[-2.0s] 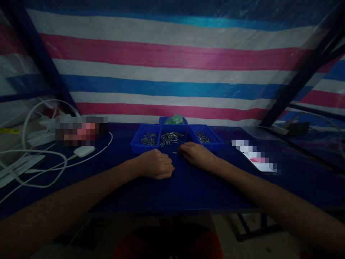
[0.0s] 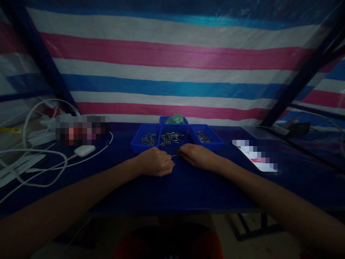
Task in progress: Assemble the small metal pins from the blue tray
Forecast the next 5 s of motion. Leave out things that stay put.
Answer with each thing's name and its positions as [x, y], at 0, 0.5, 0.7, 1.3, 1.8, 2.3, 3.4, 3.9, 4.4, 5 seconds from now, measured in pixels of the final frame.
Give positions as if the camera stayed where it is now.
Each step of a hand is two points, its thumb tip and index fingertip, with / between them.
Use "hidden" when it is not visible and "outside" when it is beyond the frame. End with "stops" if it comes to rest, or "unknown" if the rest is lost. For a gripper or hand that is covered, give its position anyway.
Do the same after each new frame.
left hand: [173, 166]/[165, 167] [172, 164]/[166, 164] [172, 163]/[166, 164] [172, 159]/[168, 156] [172, 160]/[168, 159] [170, 158]/[168, 157] [172, 158]/[168, 157] [171, 157]/[169, 157] [173, 157]/[173, 154] [174, 162]/[174, 159]

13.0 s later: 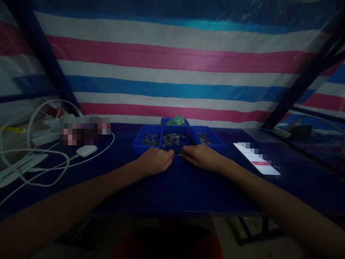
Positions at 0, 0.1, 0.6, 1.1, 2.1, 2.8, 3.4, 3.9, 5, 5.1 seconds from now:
right hand: [185, 157]/[185, 157] [184, 157]/[186, 158] [184, 157]/[184, 158] [184, 154]/[182, 154] [183, 154]/[184, 155] [186, 151]/[186, 152] [194, 140]/[192, 138] [178, 159]/[175, 150] stops

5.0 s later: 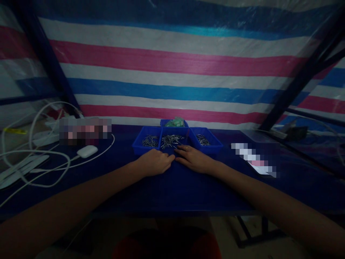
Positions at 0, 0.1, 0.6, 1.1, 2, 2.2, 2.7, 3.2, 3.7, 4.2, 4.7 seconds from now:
left hand: [170, 162]/[169, 160] [170, 162]/[169, 161] [171, 160]/[169, 157] [170, 160]/[169, 160] [176, 161]/[177, 159] [175, 163]/[178, 161] [173, 161]/[170, 160] stops
right hand: [177, 160]/[174, 150] [177, 159]/[173, 151] [179, 163]/[178, 162] [181, 162]/[179, 160] [180, 161]/[182, 162] [180, 163]/[181, 163] [181, 161]/[183, 162] [182, 157]/[184, 159] stops

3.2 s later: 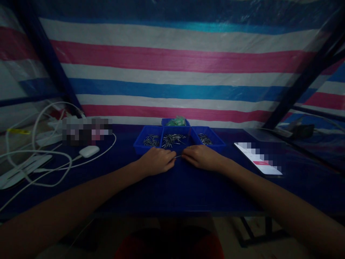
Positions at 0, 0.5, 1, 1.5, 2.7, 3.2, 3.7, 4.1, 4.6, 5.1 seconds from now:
left hand: [174, 159]/[171, 160] [173, 160]/[171, 158] [174, 160]/[171, 159] [173, 160]/[171, 160] [174, 158]/[171, 159] [175, 159]/[171, 158] [177, 161]/[179, 157] [175, 161]/[174, 161] [177, 163]/[170, 162] [173, 160]/[170, 160]

